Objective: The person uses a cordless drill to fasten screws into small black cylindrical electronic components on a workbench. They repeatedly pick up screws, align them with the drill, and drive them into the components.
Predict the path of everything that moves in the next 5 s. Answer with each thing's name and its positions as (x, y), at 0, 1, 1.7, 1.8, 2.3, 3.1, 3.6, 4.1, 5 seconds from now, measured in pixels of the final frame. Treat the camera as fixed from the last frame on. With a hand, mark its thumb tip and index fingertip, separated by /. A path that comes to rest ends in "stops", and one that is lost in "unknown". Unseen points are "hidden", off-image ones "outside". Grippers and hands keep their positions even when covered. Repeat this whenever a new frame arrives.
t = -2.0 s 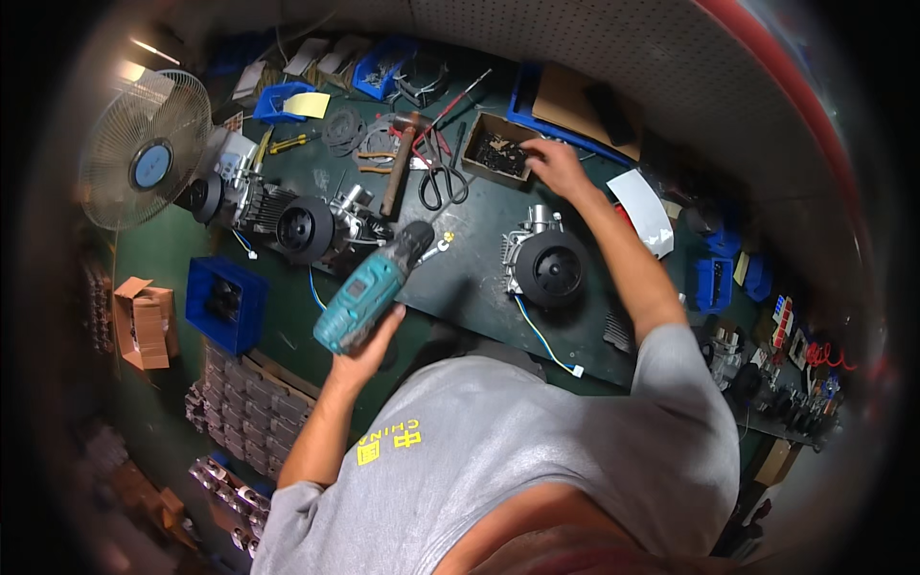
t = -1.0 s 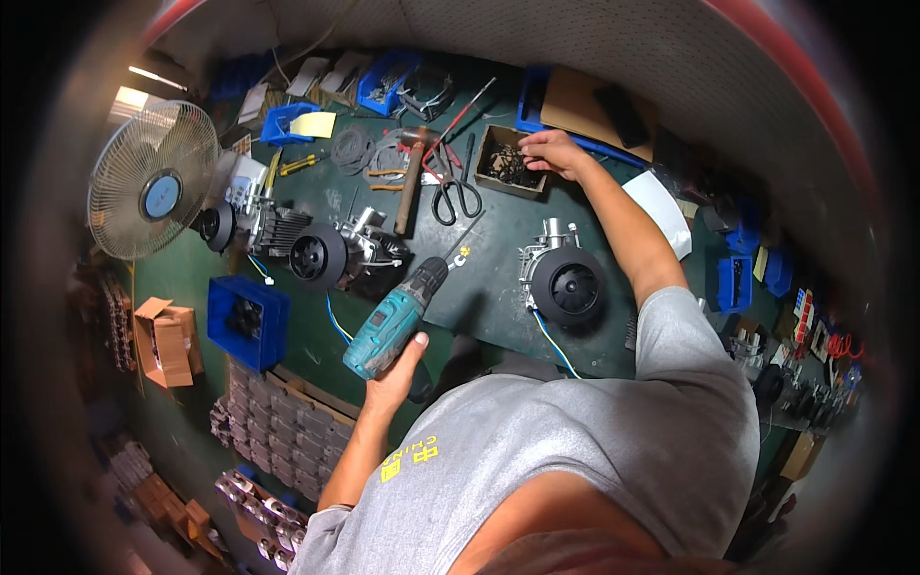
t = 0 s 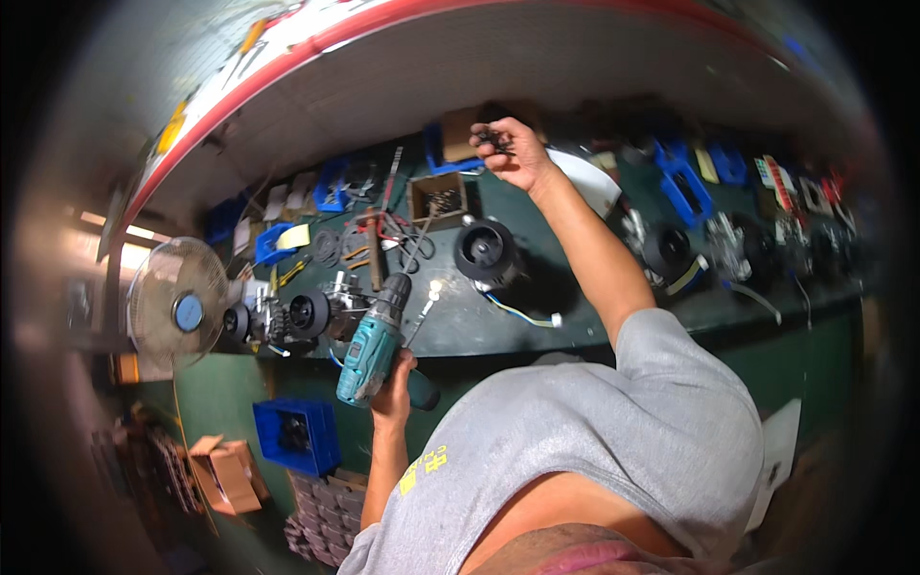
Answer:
teal cordless drill: (372, 349) (483, 388) (615, 315) (621, 311) (621, 291) (671, 173) stops
handful of small black screws: (496, 141) (669, 344) (706, 251) (706, 245) (704, 242) hidden hidden hidden hidden
black round blower motor with metal base: (663, 252) (663, 252) (663, 252) (663, 252) (663, 252) (663, 252) (647, 254) (641, 256) (634, 260)
left hand: (405, 354)/(400, 343) (508, 414)/(508, 394) (642, 336)/(635, 316) (648, 332)/(640, 311) (652, 317)/(637, 306) (686, 210)/(659, 197) stops
right hand: (493, 124)/(479, 130) (674, 327)/(670, 321) (711, 229)/(705, 233) (710, 223)/(704, 228) (702, 224)/(696, 223) (645, 237)/(636, 235) (640, 248)/(636, 245) (638, 262)/(635, 248) (639, 259)/(635, 250)

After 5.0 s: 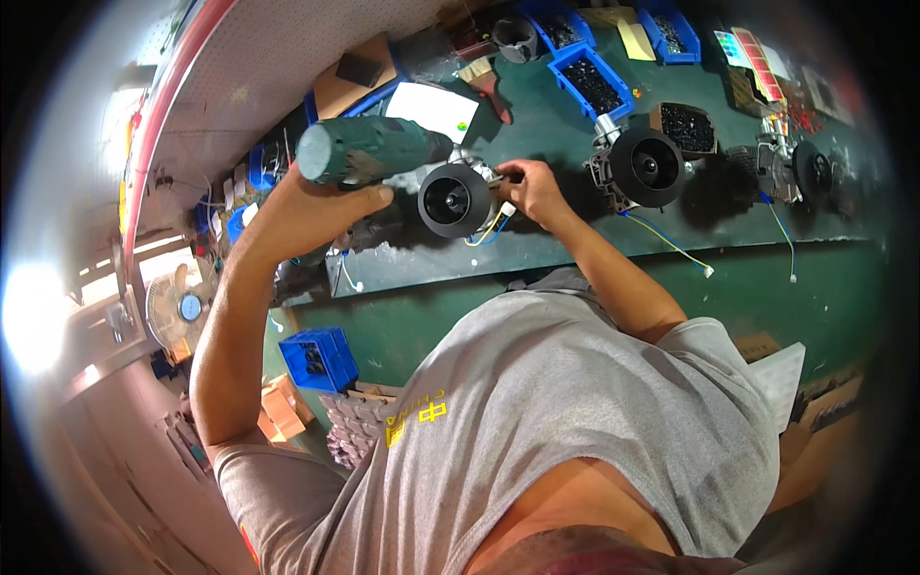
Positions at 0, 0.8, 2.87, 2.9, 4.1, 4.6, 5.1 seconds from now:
teal cordless drill: (367, 151) (307, 323) (338, 295) (341, 288) (384, 243) (331, 295) (348, 322)
handful of small black screws: hidden (503, 274) hidden hidden hidden (553, 225) hidden
black round blower motor with metal base: (459, 200) (477, 189) stops
left hand: (387, 192)/(380, 166) (335, 337)/(333, 317) (360, 322)/(355, 292) (358, 319)/(354, 287) (371, 285)/(366, 252) (355, 328)/(347, 293) (376, 347)/(370, 326)
right hand: (494, 185)/(495, 172) (499, 261)/(491, 250) (498, 205)/(521, 196) (496, 203)/(521, 193) (495, 208)/(509, 189) (549, 211)/(544, 197) (518, 199)/(524, 205)

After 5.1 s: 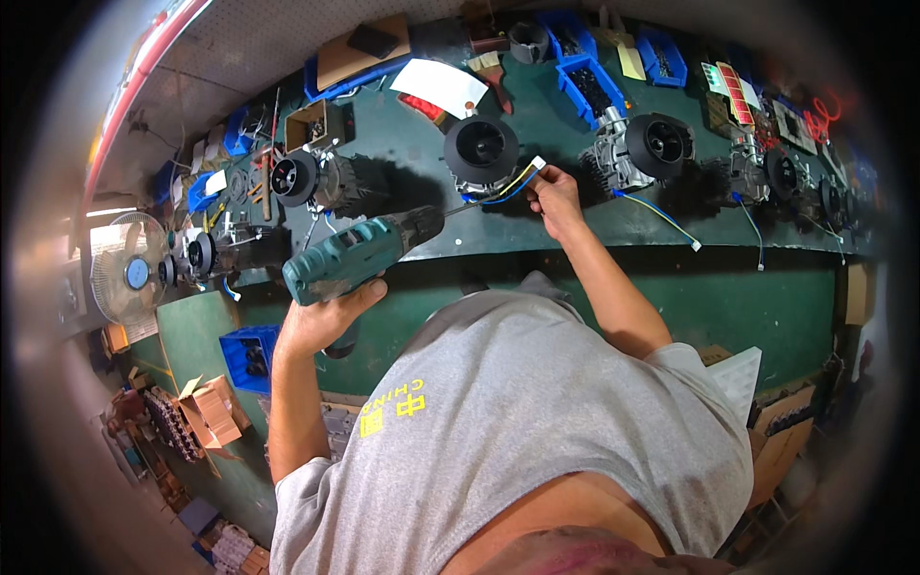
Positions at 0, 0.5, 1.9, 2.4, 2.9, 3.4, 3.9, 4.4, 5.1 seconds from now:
teal cordless drill: (354, 256) (363, 257) (503, 146) (498, 147) (484, 136) (361, 204) (352, 223) (351, 229) (361, 229)
handful of small black screws: hidden hidden hidden hidden hidden (555, 185) (540, 90) (477, 93) hidden
black round blower motor with metal base: (482, 155) (482, 157) (497, 176) (495, 174) (495, 168) (483, 160) stops
left hand: (383, 288)/(378, 265) (391, 285)/(384, 262) (470, 186)/(471, 144) (478, 188)/(473, 146) (481, 190)/(462, 159) (408, 211)/(390, 186) (379, 230)/(367, 211) (373, 238)/(363, 222) (384, 238)/(376, 224)
right hand: (524, 173)/(528, 180) (510, 184)/(516, 171) (508, 188)/(515, 184) (507, 188)/(516, 186) (512, 188)/(518, 188) (555, 165)/(548, 161) (522, 71)/(521, 69) (454, 89)/(449, 90) (467, 132)/(465, 135)

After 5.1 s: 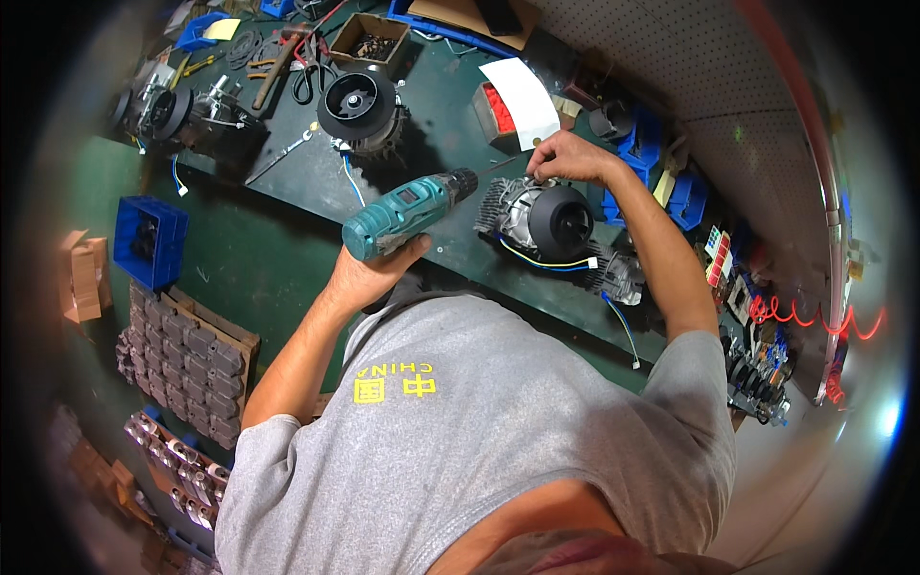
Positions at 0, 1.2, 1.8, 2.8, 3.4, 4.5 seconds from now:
teal cordless drill: (404, 214) (415, 222) (584, 161) (582, 152) (503, 247) (633, 324)
handful of small black screws: hidden hidden hidden hidden (556, 311) (673, 337)
black round blower motor with metal base: (548, 220) (547, 219) (544, 220) (559, 224) (573, 234) (573, 234)
left hand: (428, 243)/(421, 218) (436, 255)/(432, 224) (522, 190)/(522, 154) (563, 196)/(549, 172) (504, 293)/(511, 255) (630, 356)/(623, 332)
right hand: (541, 178)/(533, 175) (573, 233)/(577, 209) (544, 236)/(550, 214) (522, 224)/(542, 193) (565, 298)/(563, 287) (680, 324)/(674, 315)

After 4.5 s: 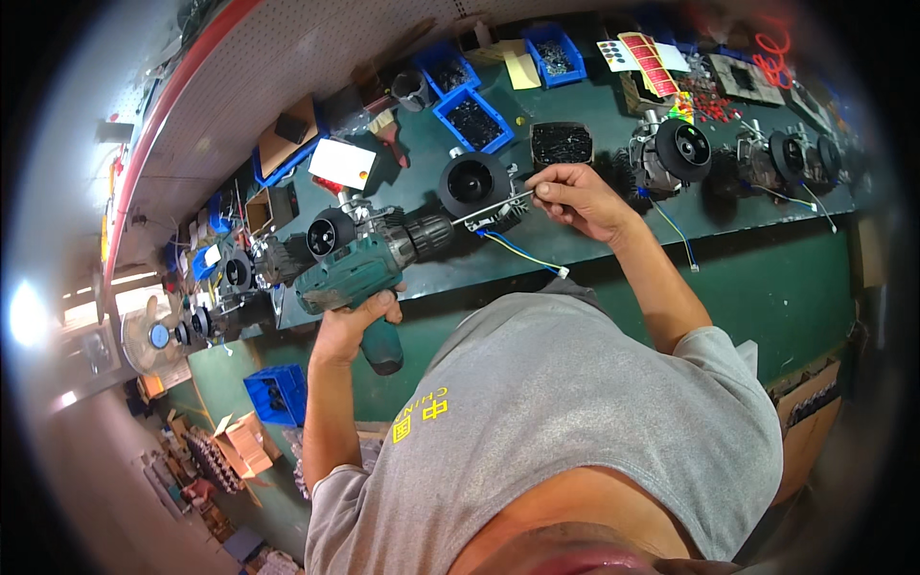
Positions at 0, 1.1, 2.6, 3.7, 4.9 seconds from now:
teal cordless drill: (359, 270) (386, 119) (396, 114) (360, 349) (360, 341)
handful of small black screws: (558, 206) hidden hidden (513, 264) (482, 258)
left hand: (391, 295)/(390, 276) (402, 157)/(388, 149) (417, 153)/(408, 129) (389, 364)/(389, 351) (390, 352)/(386, 338)
right hand: (542, 187)/(530, 184) (497, 165)/(477, 157) (496, 161)/(488, 154) (499, 250)/(489, 243) (468, 234)/(457, 233)

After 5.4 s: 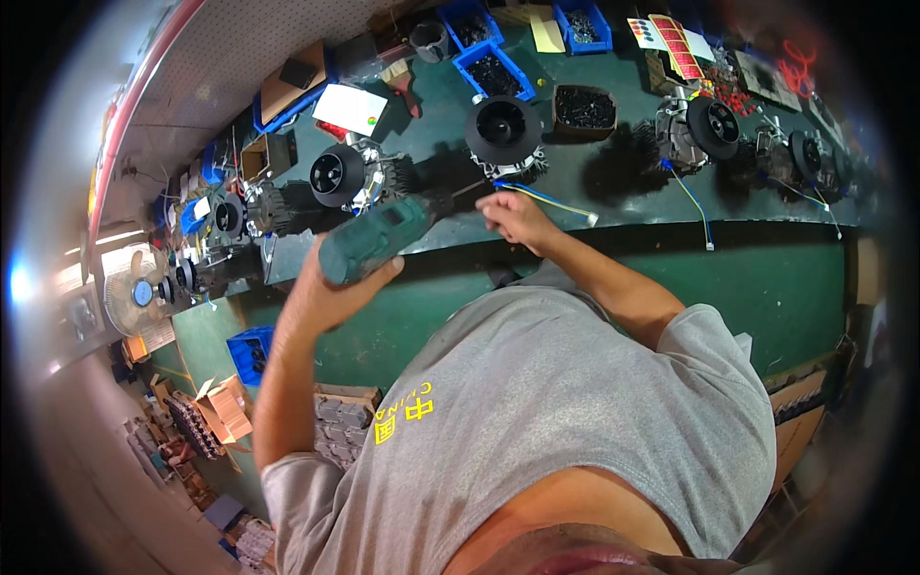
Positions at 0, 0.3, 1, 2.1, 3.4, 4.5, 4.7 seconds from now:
teal cordless drill: (374, 240) (416, 159) (429, 156) (406, 173) (413, 266) (448, 275) (432, 271)
left hand: (402, 271)/(391, 243) (418, 205)/(411, 169) (423, 198)/(417, 165) (417, 227)/(408, 187) (451, 288)/(447, 275) (481, 291)/(471, 268) (473, 286)/(465, 268)
right hand: (487, 212)/(481, 213) (541, 173)/(545, 162) (542, 166)/(546, 156) (626, 119)/(619, 121) (576, 143)/(573, 139) (572, 156)/(569, 158) (567, 157)/(563, 158)

